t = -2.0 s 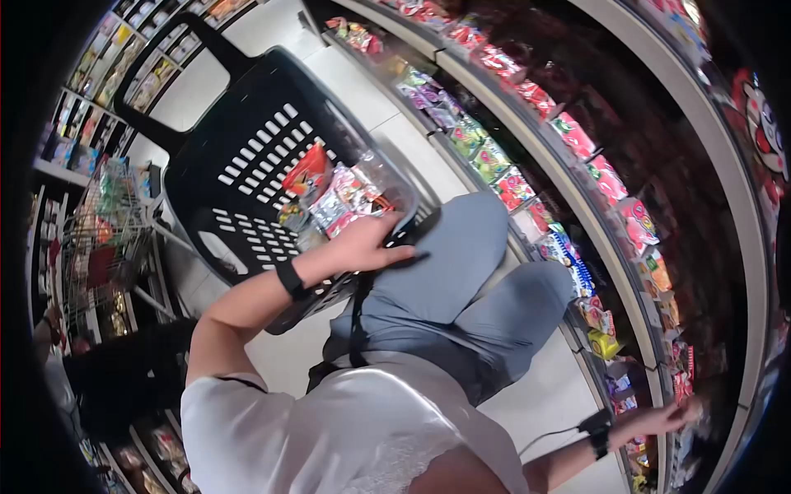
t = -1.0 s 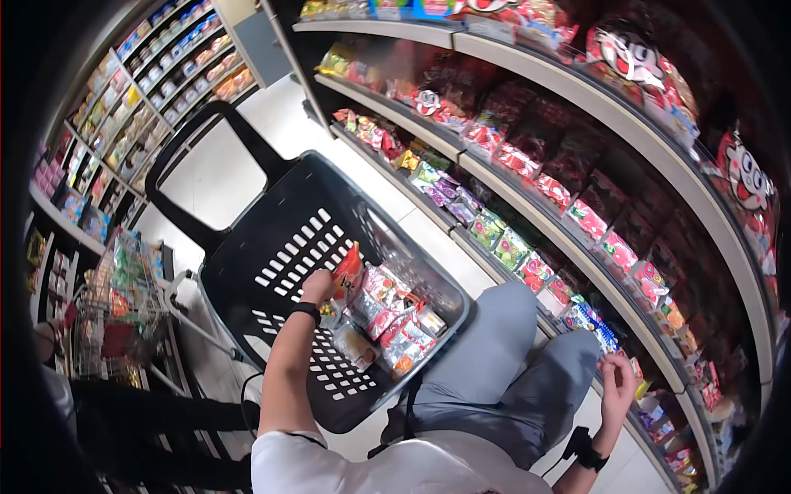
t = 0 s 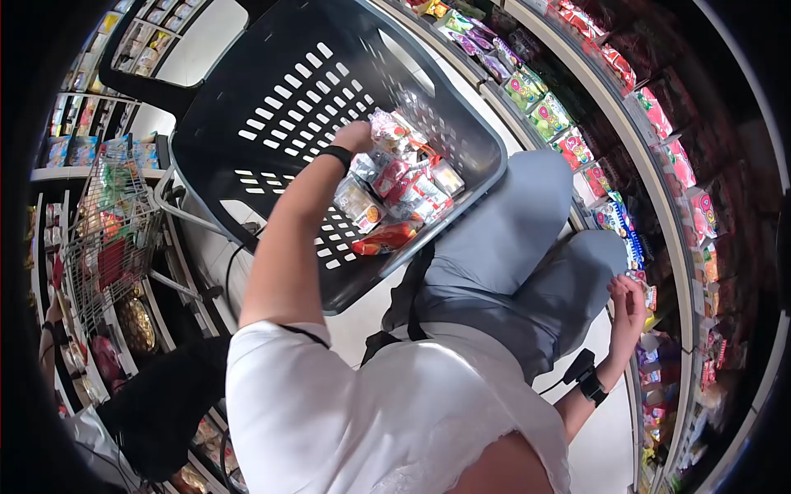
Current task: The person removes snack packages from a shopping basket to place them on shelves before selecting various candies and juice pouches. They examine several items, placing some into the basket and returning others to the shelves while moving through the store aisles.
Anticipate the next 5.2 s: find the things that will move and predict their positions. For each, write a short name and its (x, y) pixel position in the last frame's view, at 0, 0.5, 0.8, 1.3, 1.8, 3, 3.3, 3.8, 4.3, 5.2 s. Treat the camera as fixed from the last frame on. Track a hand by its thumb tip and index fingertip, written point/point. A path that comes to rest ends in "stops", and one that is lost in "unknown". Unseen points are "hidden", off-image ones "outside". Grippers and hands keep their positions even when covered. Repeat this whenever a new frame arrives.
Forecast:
red and white fruit gummy packet: hidden hidden hidden hidden hidden (668, 61) (724, 167) (703, 170) (682, 250) (722, 329)
red QQ candy packet: hidden hidden hidden hidden hidden (692, 115) (745, 218) (712, 274) (696, 270) (662, 393)
pink QQ candy packet: hidden hidden hidden hidden hidden (662, 123) (720, 231) (690, 287) (668, 296) (631, 407)
pink peach QQ candy packet: hidden hidden hidden hidden hidden (682, 173) (679, 215) (670, 266) (648, 277) (634, 386)
left hand: (369, 148)/(368, 141) (384, 179)/(381, 161) (388, 200)/(393, 187) (420, 189)/(415, 164) (420, 205)/(414, 178) (677, 135)/(668, 89) (732, 203)/(726, 188) (710, 168)/(706, 176) (711, 245)/(712, 240) (730, 338)/(725, 331)
right hand: (619, 289)/(620, 277) (613, 298)/(614, 287) (610, 289)/(611, 279) (605, 290)/(605, 279) (607, 283)/(606, 273) (647, 167)/(653, 124) (718, 230)/(722, 213) (704, 285)/(702, 249) (685, 276)/(682, 246) (656, 392)/(662, 375)

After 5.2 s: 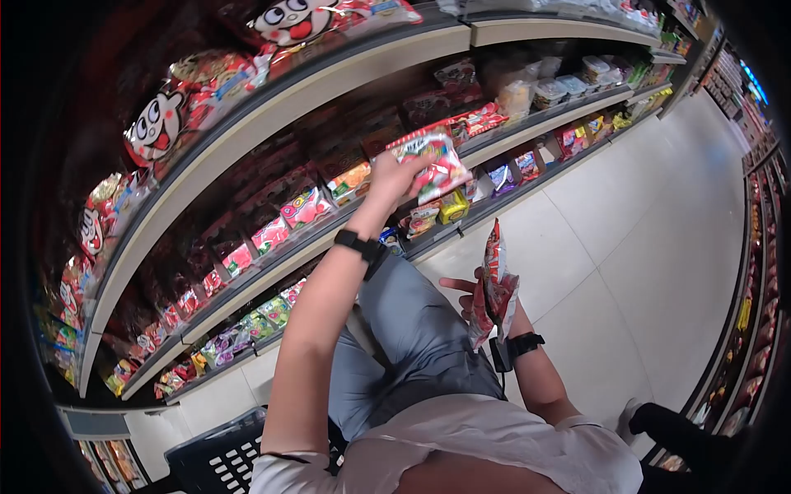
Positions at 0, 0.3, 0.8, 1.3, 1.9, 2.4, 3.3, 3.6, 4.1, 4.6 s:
red and white fruit gummy packet: (429, 163) (430, 125) (440, 132) (443, 134) (437, 140) stops
red QQ candy packet: (496, 262) (512, 281) (485, 280) (489, 278) (496, 234) (411, 216) (251, 287) (165, 335) (176, 301) (196, 298)
pink QQ candy packet: (506, 309) (515, 324) (493, 316) (497, 315) (488, 279) (470, 277) (409, 309) (415, 316) (382, 312) (310, 304)
pink peach QQ candy packet: (480, 315) (493, 331) (473, 333) (475, 332) (474, 300) (461, 304) (398, 327) (402, 326) (371, 320) (332, 300)
left hand: (431, 159)/(425, 166) (419, 114)/(410, 128) (426, 127)/(411, 132) (438, 147)/(453, 140) (458, 208)/(472, 192) (405, 206)/(401, 198) (252, 285)/(246, 279) (161, 333)/(157, 331) (180, 294)/(174, 296) (212, 289)/(211, 284)
right hand: (494, 270)/(472, 273) (511, 289)/(494, 294) (497, 305)/(464, 292) (493, 304)/(466, 296) (483, 248)/(465, 246) (457, 267)/(438, 270) (406, 299)/(394, 289) (411, 302)/(398, 297) (384, 295)/(373, 293) (329, 306)/(321, 284)

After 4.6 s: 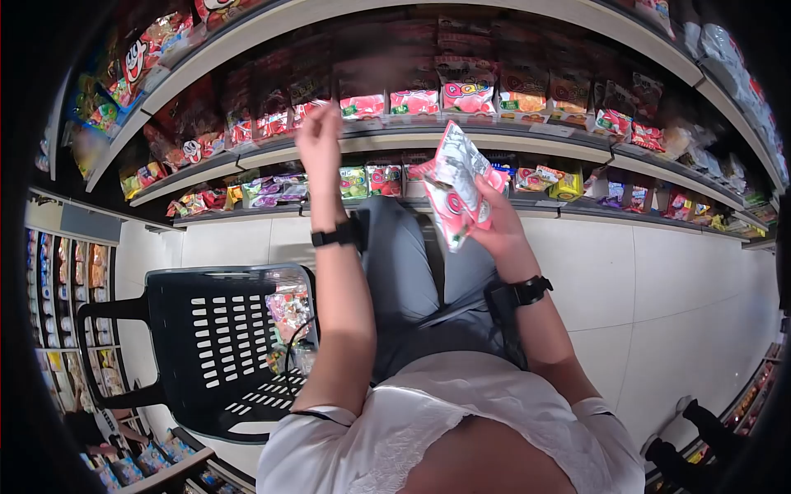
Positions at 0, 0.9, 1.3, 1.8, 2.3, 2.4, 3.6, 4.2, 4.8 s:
pink QQ candy packet: (455, 183) (456, 194) (462, 194) (420, 179) (409, 166) (408, 168) (365, 89) (364, 93) (364, 97)
pink peach QQ candy packet: (482, 191) (429, 206) (425, 197) (462, 181) (475, 180) (481, 183) hidden hidden hidden
left hand: (335, 113)/(335, 107) (409, 173)/(432, 174) (444, 201)/(444, 175) (407, 164)/(421, 165) (374, 152)/(391, 147) (372, 150)/(389, 144) (345, 42)/(339, 36) (398, 83)/(379, 83) (372, 94)/(358, 90)
right hand: (478, 195)/(475, 170) (484, 204)/(480, 207) (509, 146)/(492, 134) (461, 184)/(467, 165) (480, 178)/(484, 153) (483, 181)/(487, 156) (430, 219)/(425, 200) (470, 235)/(465, 225) (463, 249)/(457, 239)

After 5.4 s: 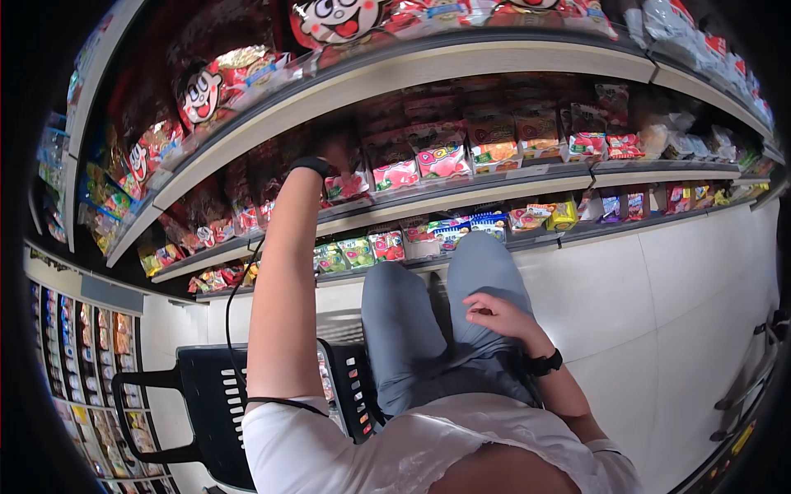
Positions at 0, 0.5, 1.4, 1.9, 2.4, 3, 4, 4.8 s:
black wheeled shopping basket: (247, 408) (247, 408) (247, 408) (247, 408) (265, 421) stops
pink and white patterned candy bag: (313, 380) (313, 380) (313, 380) (313, 380) (307, 382) (327, 392) (304, 406) (341, 392)
left hand: (345, 177)/(349, 147) (351, 184)/(354, 142) (440, 167)/(425, 147) (198, 329)/(201, 338) (292, 379)/(288, 383) (343, 398)/(341, 397) (317, 365)/(320, 374) (341, 362)/(334, 368)
right hand: (471, 318)/(467, 305) (473, 325)/(468, 311) (473, 339)/(466, 327) (371, 362)/(358, 353) (344, 423)/(337, 411) stops

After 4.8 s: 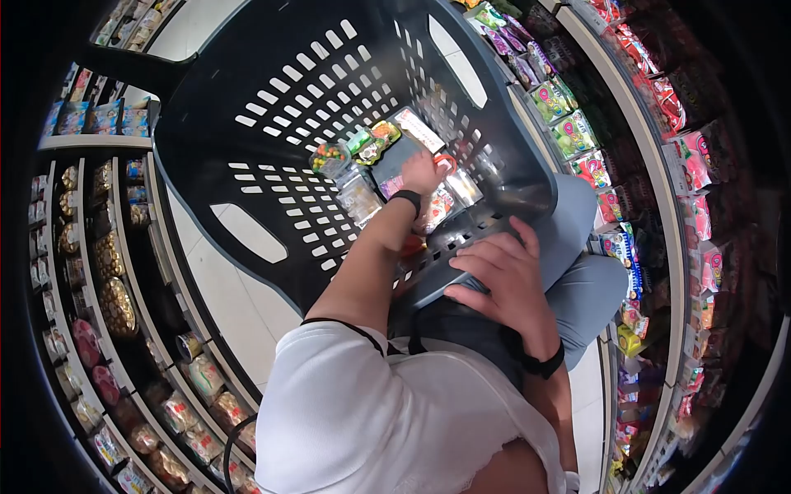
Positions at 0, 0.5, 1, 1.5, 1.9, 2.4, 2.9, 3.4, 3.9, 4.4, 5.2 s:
black wheeled shopping basket: (352, 161) (366, 160) (476, 164) (629, 335) (647, 394) (498, 140) (396, 84) (367, 57) (369, 138) hidden outside
clear tub of colorful candies: (329, 158) (327, 160) (355, 173) (480, 261) (658, 409) (638, 332) (647, 300) (621, 324) hidden hidden hidden
pink and white patterned candy bag: (423, 200) (533, 405) stops
left hand: (443, 166)/(426, 159) (347, 153)/(343, 146) (357, 158)/(344, 148) (525, 201)/(586, 110) (621, 341)/(665, 314) (474, 320)/(505, 252) (451, 263)/(480, 216) (459, 228)/(490, 166) (472, 295)/(465, 280) unknown
right hand: (451, 288)/(464, 266) (453, 291)/(465, 268) (464, 301)/(477, 280) (602, 320)/(619, 243) (642, 375)/(640, 318) (634, 336)/(630, 309) (644, 315)/(638, 284) (623, 342)/(606, 316) unknown

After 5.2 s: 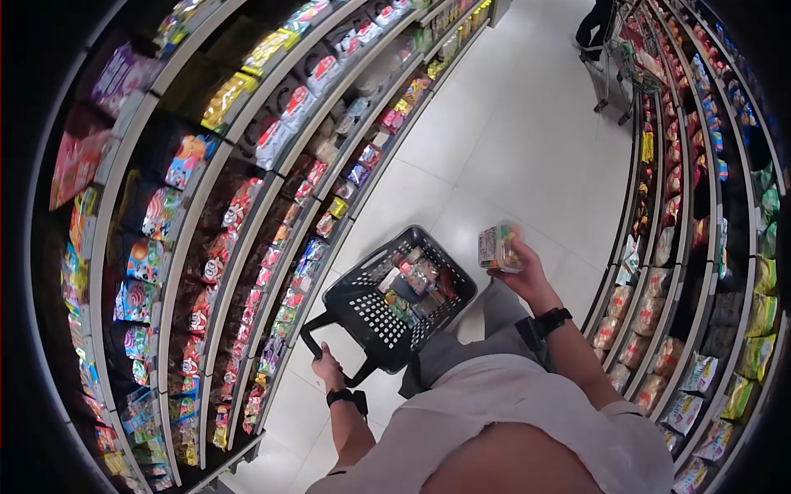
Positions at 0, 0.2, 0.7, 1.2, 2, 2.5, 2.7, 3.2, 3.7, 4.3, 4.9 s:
black wheeled shopping basket: (395, 300) (426, 281) (450, 204) (440, 162) (426, 156) (426, 156) (426, 156) (426, 156) (426, 156) (429, 169) (433, 158)
clear tub of colorful candies: (501, 247) (533, 209) (556, 124) (508, 55) (459, 20) (397, 52) hidden hidden hidden hidden hidden
left hand: (322, 342)/(329, 355) (350, 324)/(357, 339) (418, 258)/(429, 266) (422, 196)/(428, 204) (469, 16)/(443, 15) (403, 52)/(394, 50) (397, 58)/(390, 57) (424, 62)/(411, 54) (442, 163)/(421, 158) (414, 189)/(417, 199) (428, 164)/(433, 175)
right hand: (517, 237)/(497, 235) (549, 191)/(527, 192) (566, 110)/(549, 115) (516, 41)/(507, 57) (459, 19)/(461, 28) (487, 27)/(484, 33) (497, 33)/(495, 39) (493, 36)/(491, 41) (494, 55)/(492, 61) (503, 59)/(502, 64) (506, 65)/(507, 70)

